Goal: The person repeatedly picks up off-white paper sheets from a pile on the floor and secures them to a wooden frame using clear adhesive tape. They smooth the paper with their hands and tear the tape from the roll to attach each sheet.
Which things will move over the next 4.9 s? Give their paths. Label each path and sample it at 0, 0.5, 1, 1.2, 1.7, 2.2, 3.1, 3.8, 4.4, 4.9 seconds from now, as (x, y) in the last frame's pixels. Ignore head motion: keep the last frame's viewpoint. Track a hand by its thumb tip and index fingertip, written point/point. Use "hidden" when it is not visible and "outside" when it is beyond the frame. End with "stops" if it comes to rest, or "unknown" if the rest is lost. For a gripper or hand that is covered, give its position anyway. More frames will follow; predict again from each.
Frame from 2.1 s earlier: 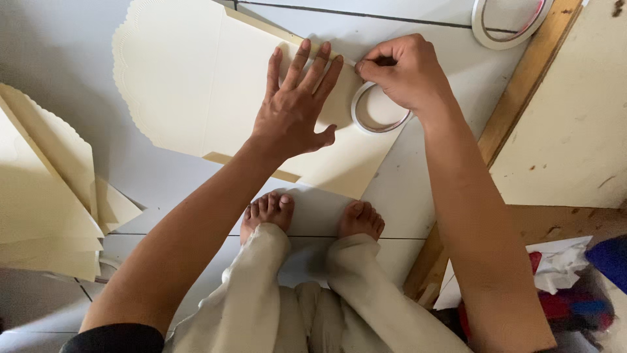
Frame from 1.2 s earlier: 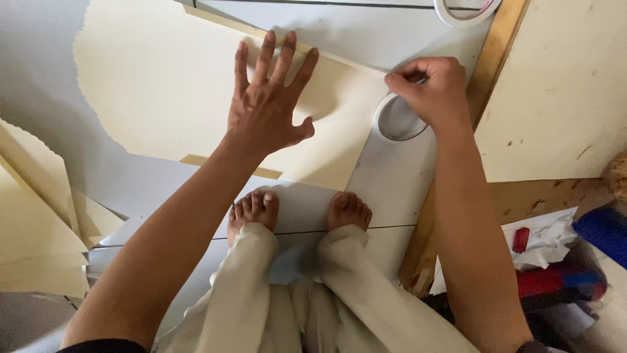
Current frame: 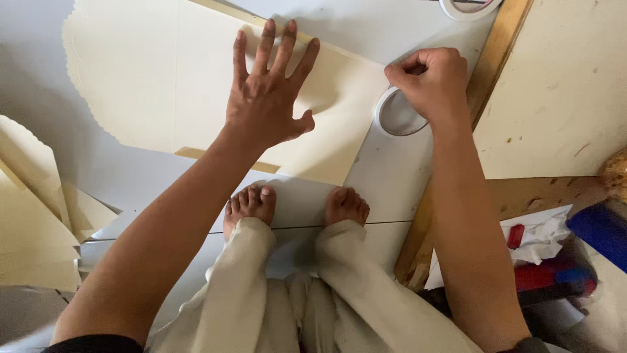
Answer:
thin white tape roll: (403, 111) (403, 111) (405, 111) (406, 111) (422, 109) (429, 113) (424, 110) (398, 165) (394, 182) (401, 179)
cream scalloped paper sheet: (219, 91) (219, 91) (219, 91) (219, 91) (219, 91) (219, 91) (219, 91) (219, 91) (183, 133) outside
left hand: (306, 116)/(315, 42) (323, 122)/(335, 52) (323, 93)/(366, 62) (324, 91)/(370, 62) (321, 107)/(387, 70) (314, 115)/(388, 68) (319, 111)/(384, 69) (298, 96)/(302, 39) (208, 74)/(219, 54) (286, 196)/(285, 172)
right hand: (392, 74)/(395, 79) (389, 71)/(404, 81) (389, 72)/(406, 87) (390, 73)/(411, 87) (410, 71)/(423, 82) (416, 79)/(419, 80) (411, 86)/(407, 86) (389, 148)/(390, 150) (386, 167)/(390, 163) (398, 158)/(396, 156)

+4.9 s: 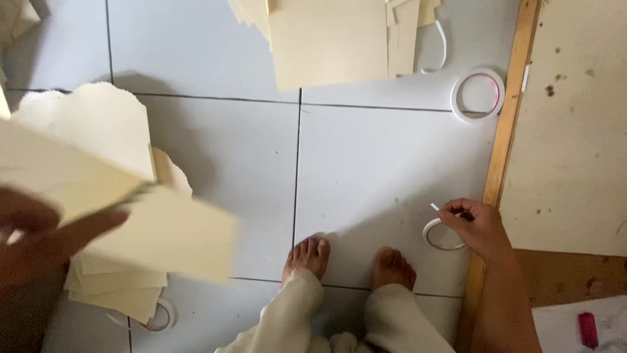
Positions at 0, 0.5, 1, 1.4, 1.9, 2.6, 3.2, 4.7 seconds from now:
thin white tape roll: (446, 233) (445, 232) (450, 226) (451, 234) (432, 238) (396, 241) (365, 221) (362, 219)
cream scalloped paper sheet: (103, 201) (74, 155) (189, 205) stops
cream scalloped paper sheet: (328, 41) (328, 41) (328, 41) (329, 37) (374, 184) (310, 151) (302, 140) (307, 152)
left hand: (350, 229)/(349, 215) (321, 259)/(323, 245) (336, 246)/(318, 236) (301, 83)/(286, 70) (355, 208)/(367, 181) (316, 217)/(341, 187) (335, 201)/(336, 160) (336, 193)/(340, 161)
right hand: (441, 214)/(439, 214) (439, 211)/(438, 217) (444, 207)/(443, 212) (448, 216)/(445, 218) (424, 215)/(427, 220) (385, 225)/(387, 224) (351, 206)/(351, 208) (349, 199)/(348, 202)

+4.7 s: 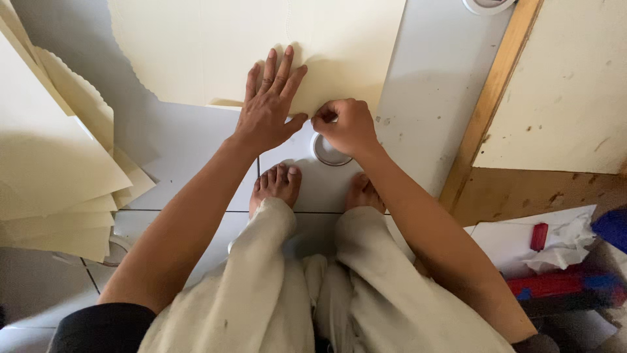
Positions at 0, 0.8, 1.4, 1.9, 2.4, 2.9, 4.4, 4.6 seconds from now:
thin white tape roll: (333, 146) (383, 151) (384, 151) (383, 152) (384, 151) (383, 151) (401, 148) (402, 149)
left hand: (302, 115)/(305, 71) (302, 115)/(307, 70) (301, 115)/(307, 70) (302, 115)/(307, 71) (303, 115)/(307, 71) (303, 119)/(308, 71) (356, 119)/(384, 95) (361, 117)/(382, 96)
right hand: (317, 122)/(317, 127) (368, 125)/(369, 129) (371, 127)/(371, 133) (372, 129)/(373, 135) (370, 128)/(370, 132) (368, 125)/(370, 128) (390, 127)/(386, 126) (389, 127)/(388, 130)

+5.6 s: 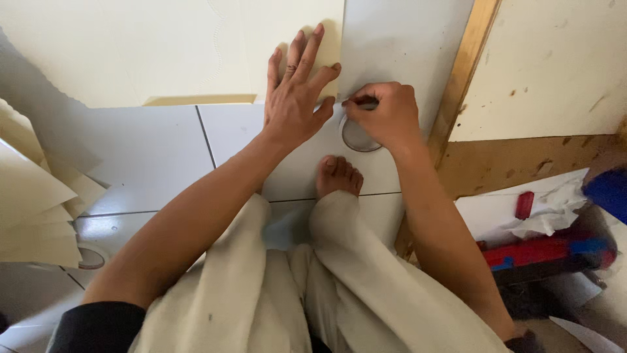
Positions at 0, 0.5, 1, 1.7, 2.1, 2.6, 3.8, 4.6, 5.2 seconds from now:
thin white tape roll: (363, 130) (362, 131) (365, 138) (335, 90) (320, 43) (318, 38) (318, 36) (321, 38) (367, 54)
cream scalloped paper sheet: (181, 47) (181, 47) (169, 27) (208, 79) stops
left hand: (325, 99)/(334, 77) (328, 106)/(334, 76) (322, 103)/(321, 77) (253, 127)/(243, 89) (269, 89)/(255, 15) (269, 90)/(258, 14) (270, 89)/(254, 5) (268, 93)/(264, 11) (270, 94)/(266, 13)
right hand: (349, 106)/(347, 106) (345, 109)/(348, 107) (351, 127)/(355, 133) (311, 67)/(313, 63) (278, 9)/(287, 17) (282, 8)/(282, 17) (279, 8)/(285, 15) (266, 12)/(288, 9) (331, 14)/(343, 13)

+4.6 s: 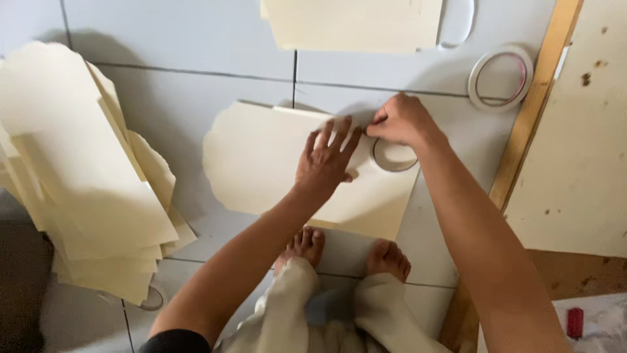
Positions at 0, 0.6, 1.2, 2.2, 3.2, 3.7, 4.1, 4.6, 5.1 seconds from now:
thin white tape roll: (395, 151) (430, 166) (430, 168) (430, 169) (432, 169) (434, 169) (452, 170) stops
left hand: (347, 182)/(358, 131) (348, 183)/(359, 132) (347, 179)/(358, 133) (348, 178)/(359, 134) (344, 174)/(382, 142) (348, 170)/(392, 140) (348, 172)/(397, 139) (356, 176)/(411, 142) (361, 171)/(414, 141)
right hand: (360, 132)/(372, 130) (407, 140)/(413, 138) (412, 142)/(415, 141) (413, 141)/(415, 142) (412, 143)/(417, 143) (410, 141)/(418, 144) (439, 147)/(442, 145) (445, 150)/(444, 148) (441, 146)/(445, 146)

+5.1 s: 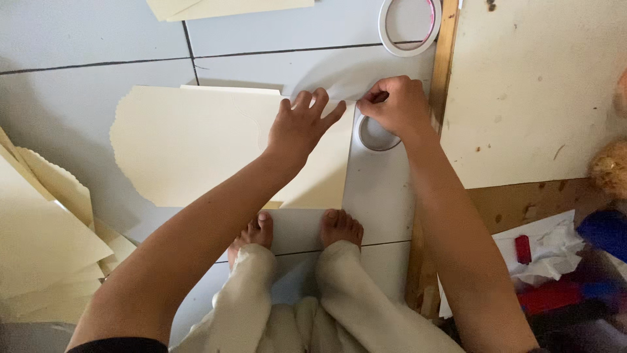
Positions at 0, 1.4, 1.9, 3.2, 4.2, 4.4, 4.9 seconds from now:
thin white tape roll: (378, 129) (379, 128) (381, 130) (384, 191) (401, 184) (409, 190) (363, 211)
cream scalloped paper sheet: (231, 147) (231, 147) (231, 147) (227, 167) outside outside outside
left hand: (292, 144)/(337, 102) (325, 115)/(354, 96) (324, 121)/(358, 102) (254, 119)/(259, 107) (21, 215)/(9, 234) (45, 246)/(77, 230) outside
right hand: (361, 102)/(367, 101) (352, 110)/(362, 110) (352, 111)/(363, 106) (375, 170)/(378, 170) (405, 163)/(404, 159) (411, 171)/(410, 168) (365, 195)/(365, 194)

